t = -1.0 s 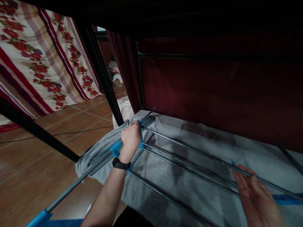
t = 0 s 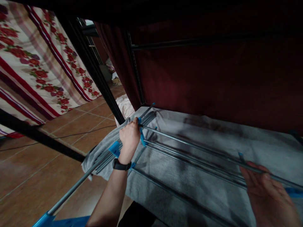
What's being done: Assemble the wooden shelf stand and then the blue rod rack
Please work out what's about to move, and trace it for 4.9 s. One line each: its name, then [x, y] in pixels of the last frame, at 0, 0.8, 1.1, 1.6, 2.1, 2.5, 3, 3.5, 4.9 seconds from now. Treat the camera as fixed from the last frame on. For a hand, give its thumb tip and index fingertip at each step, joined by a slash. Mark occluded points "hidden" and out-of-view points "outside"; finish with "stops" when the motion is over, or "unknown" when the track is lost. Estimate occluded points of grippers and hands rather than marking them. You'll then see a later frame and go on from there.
blue and gray rod rack frame: [187, 165] [188, 165] [188, 165] [189, 165] [189, 167] [187, 168] [185, 168] [193, 171] [188, 170]
gray metal rod: [204, 149] [203, 149] [202, 150] [201, 150] [200, 148] [200, 145] [195, 142] [195, 140] [192, 139]
left hand: [138, 126]/[137, 122] [138, 126]/[137, 121] [138, 126]/[136, 121] [138, 126]/[137, 120] [138, 126]/[136, 120] [139, 126]/[137, 121] [140, 128]/[138, 121] [184, 139]/[189, 131] [204, 147]/[207, 143]
right hand: [262, 176]/[263, 177] [267, 180]/[268, 181] [267, 184]/[270, 183] [270, 184]/[273, 181] [260, 174]/[268, 173] [255, 165]/[260, 164] [256, 162]/[252, 157] [252, 157]/[250, 153] outside

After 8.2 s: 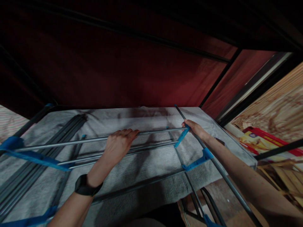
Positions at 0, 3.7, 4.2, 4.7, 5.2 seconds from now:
gray metal rod: [123, 136] [128, 139] [125, 139] [134, 131] [128, 136]
right hand: [185, 120]/[183, 126] [186, 122]/[184, 124] [187, 121]/[185, 124] [187, 116]/[187, 118] [141, 120]/[137, 115]

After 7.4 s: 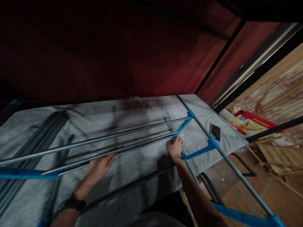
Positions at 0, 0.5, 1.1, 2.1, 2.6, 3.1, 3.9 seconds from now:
left hand: [115, 157]/[116, 154] [115, 157]/[116, 154] [116, 157]/[116, 154] [117, 157]/[117, 154] [117, 157]/[117, 155] [110, 163]/[109, 161] [110, 162]/[109, 161]

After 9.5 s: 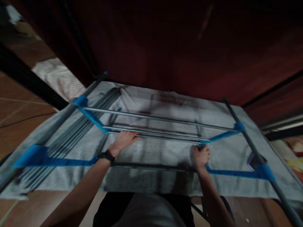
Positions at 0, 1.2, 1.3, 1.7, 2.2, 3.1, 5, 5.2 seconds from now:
left hand: [141, 138]/[138, 137] [143, 138]/[143, 137] [142, 138]/[143, 136] [141, 139]/[143, 136] [142, 138]/[142, 136] [178, 144]/[179, 138] unknown

